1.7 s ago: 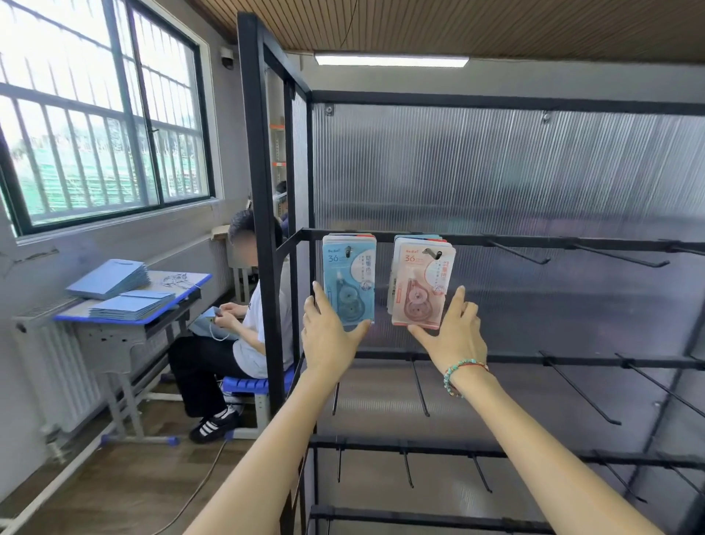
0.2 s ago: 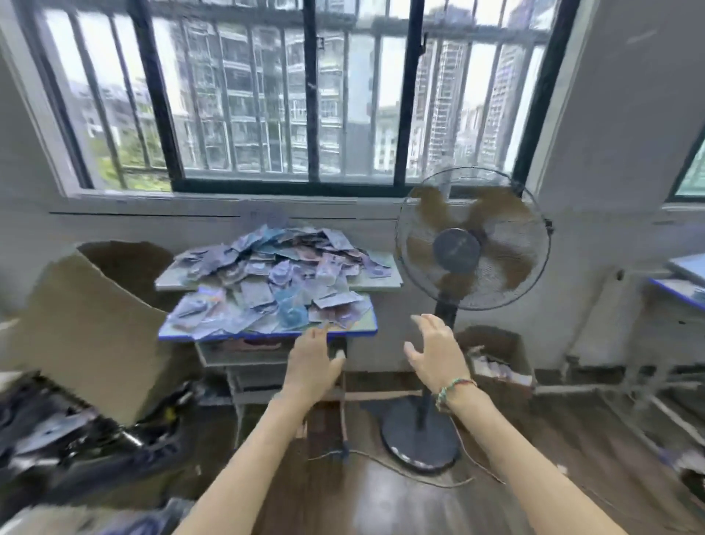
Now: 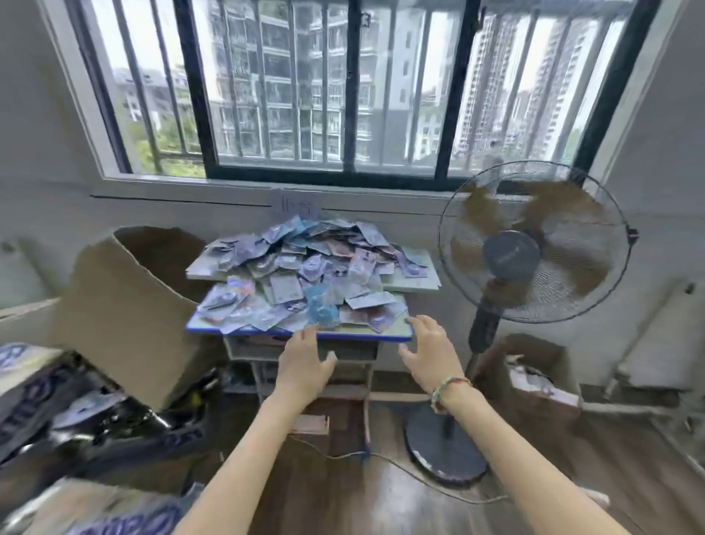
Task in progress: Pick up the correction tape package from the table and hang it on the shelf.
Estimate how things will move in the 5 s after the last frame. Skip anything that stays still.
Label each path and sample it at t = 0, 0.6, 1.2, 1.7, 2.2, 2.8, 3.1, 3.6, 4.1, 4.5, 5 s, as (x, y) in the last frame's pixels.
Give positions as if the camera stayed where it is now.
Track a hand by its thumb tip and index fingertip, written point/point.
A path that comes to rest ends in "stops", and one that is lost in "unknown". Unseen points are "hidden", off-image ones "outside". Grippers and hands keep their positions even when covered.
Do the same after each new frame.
blue correction tape package: (321, 304) (321, 304) (322, 305) (325, 309) (324, 308) (326, 307) (326, 305) (325, 290) (363, 262) (520, 322) hidden
peach pink correction tape package: (371, 299) (371, 299) (367, 297) (365, 276) (356, 277) (358, 279) (359, 279) (365, 270) (413, 261) (624, 366) hidden
left hand: (333, 350)/(316, 320) (314, 302)/(295, 287) (332, 297)/(310, 286) (334, 302)/(309, 284) (332, 302)/(308, 284) (337, 299)/(306, 284) (340, 299)/(305, 285) (340, 284)/(308, 277) (378, 260)/(351, 245) (538, 328)/(504, 278) unknown
right hand: (401, 343)/(407, 315) (373, 295)/(375, 281) (376, 300)/(382, 312) (375, 279)/(374, 284) (340, 287)/(359, 285) (344, 290)/(370, 281) (345, 290)/(373, 279) (349, 279)/(379, 269) (391, 270)/(440, 259) (574, 363)/outside unknown

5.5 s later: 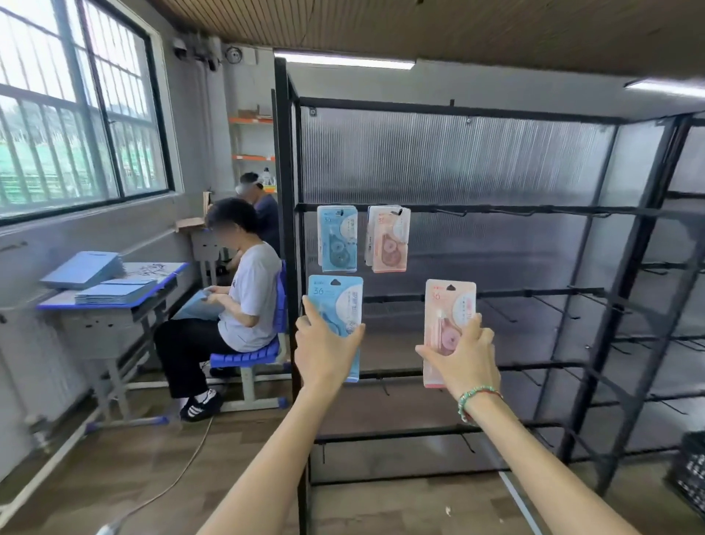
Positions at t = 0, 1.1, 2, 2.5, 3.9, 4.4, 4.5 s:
blue correction tape package: (335, 324) (338, 243) (342, 242) (342, 241) hidden hidden hidden
peach pink correction tape package: (449, 330) (403, 246) (396, 242) (393, 240) hidden hidden hidden
left hand: (361, 320)/(300, 293) (358, 242)/(311, 221) (360, 246)/(317, 224) (360, 248)/(316, 226) outside unknown
right hand: (417, 346)/(474, 314) (384, 259)/(420, 229) (374, 257)/(412, 220) (374, 258)/(411, 223) outside unknown

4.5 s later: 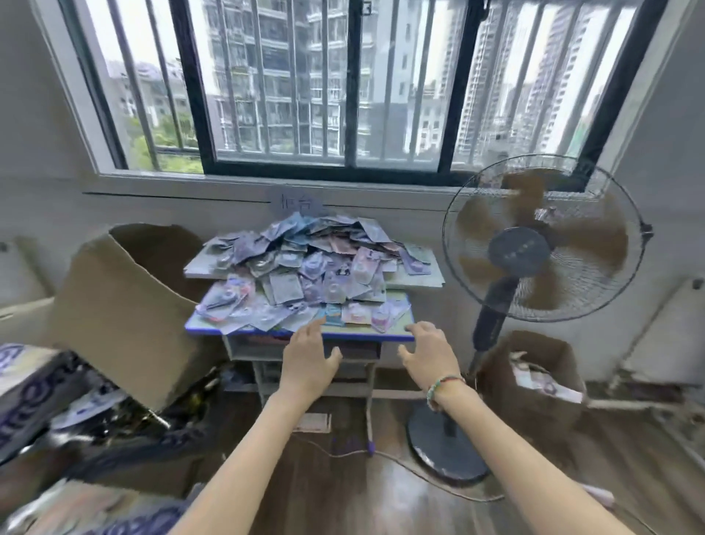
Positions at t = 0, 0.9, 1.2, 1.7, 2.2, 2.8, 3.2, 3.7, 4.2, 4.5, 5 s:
purple panda correction tape package: (336, 283) (336, 283) (337, 279) (337, 282) (341, 278) (342, 269) (337, 245) (344, 244) (474, 279) outside hidden
pink panda correction tape package: (365, 266) (365, 266) (363, 261) (364, 266) (368, 265) (374, 256) (383, 243) (417, 256) (613, 354) outside hidden
left hand: (338, 342)/(318, 312) (340, 282)/(320, 271) (338, 281)/(324, 273) (341, 284)/(325, 279) (347, 279)/(329, 274) (352, 276)/(328, 269) (353, 253)/(319, 240) (358, 257)/(323, 236) (488, 307)/(447, 259) outside unknown
right hand: (399, 343)/(406, 323) (371, 273)/(383, 272) (357, 261)/(371, 258) (356, 264)/(372, 259) (354, 268)/(377, 258) (359, 263)/(387, 249) (366, 254)/(397, 234) (390, 265)/(442, 247) (550, 350)/(694, 366) unknown

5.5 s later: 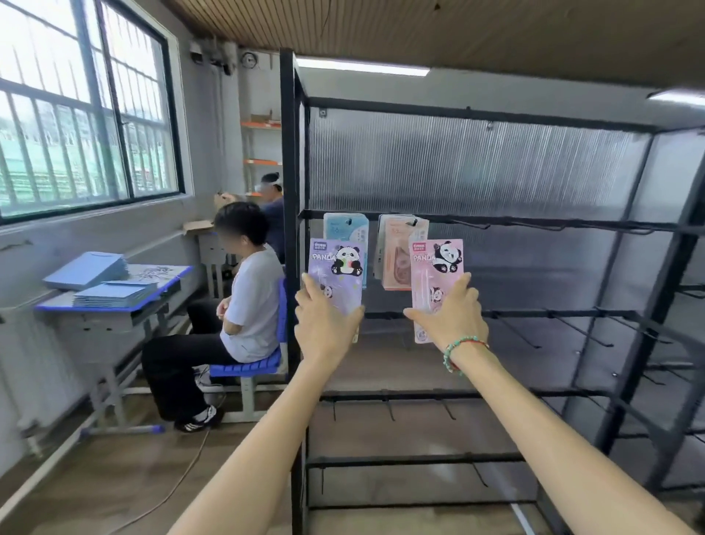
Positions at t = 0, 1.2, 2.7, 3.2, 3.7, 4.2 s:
purple panda correction tape package: (335, 286) (351, 250) (364, 249) hidden hidden hidden
pink panda correction tape package: (436, 287) (419, 250) (421, 250) hidden hidden hidden
left hand: (361, 306)/(303, 273) (371, 270)/(322, 244) (331, 344)/(300, 314) outside unknown
right hand: (404, 310)/(470, 271) (395, 275)/(442, 235) (361, 346)/(360, 306) outside unknown

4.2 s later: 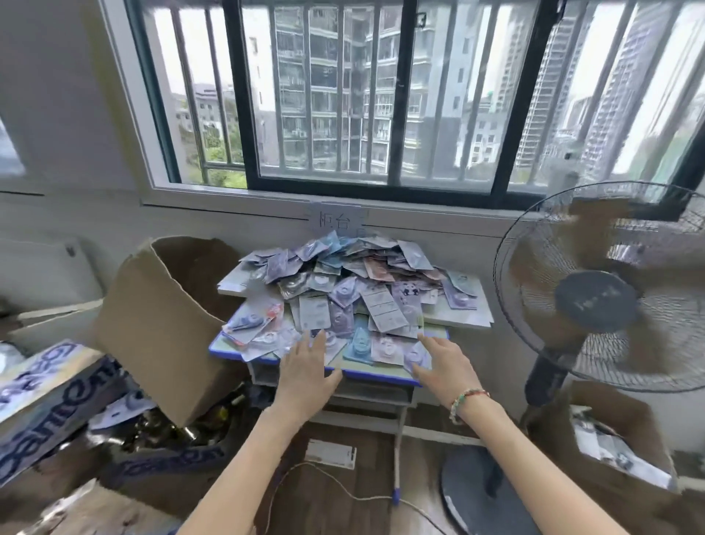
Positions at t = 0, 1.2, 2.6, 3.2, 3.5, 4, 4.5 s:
white correction tape package: (414, 255) (414, 255) (409, 256) (410, 256) (408, 258) (408, 257) (419, 237)
left hand: (339, 362)/(321, 327) (365, 246)/(358, 232) (391, 246)/(380, 245) (390, 247)/(376, 246) (384, 253)/(369, 238) (382, 255)/(358, 228) (381, 247)/(349, 224)
right hand: (411, 359)/(419, 330) (409, 266)/(417, 262) (399, 261)/(421, 251) (399, 261)/(421, 250) (398, 266)/(422, 251) (397, 265)/(423, 251) (401, 247)/(440, 232)

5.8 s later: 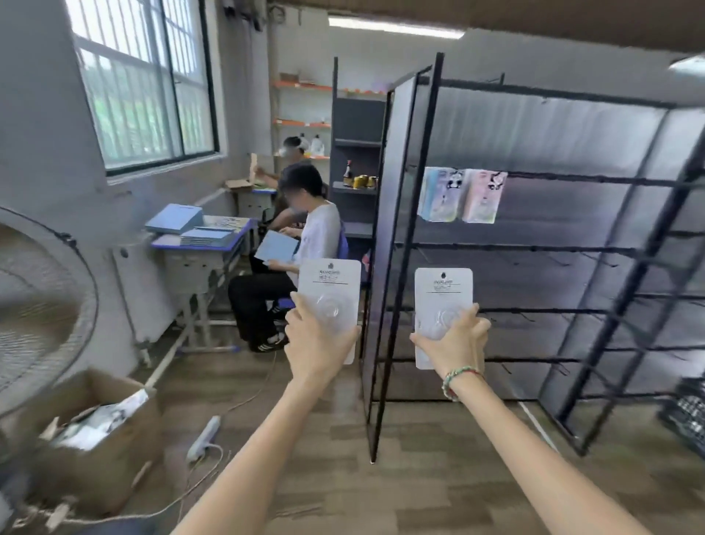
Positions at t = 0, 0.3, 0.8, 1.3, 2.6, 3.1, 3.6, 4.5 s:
white correction tape package: (328, 309) (445, 289) (521, 259) (543, 219) (549, 202) (546, 202) (520, 197) (517, 191)
white correction tape package: (444, 315) (552, 315) (609, 283) (613, 236) (599, 205) (596, 204) (563, 200) (554, 194)
left hand: (360, 322)/(293, 292) (472, 309)/(411, 275) (543, 275)/(494, 248) (561, 232)/(519, 208) (562, 211)/(526, 193) (561, 212)/(524, 194) (534, 206)/(500, 189) (529, 206)/(501, 188)
right hand: (410, 333)/(480, 302) (518, 329)/(586, 307) (576, 296)/(636, 280) (589, 247)/(635, 228) (583, 218)/(609, 196) (580, 217)/(609, 195) (548, 209)/(574, 193) (545, 212)/(570, 198)

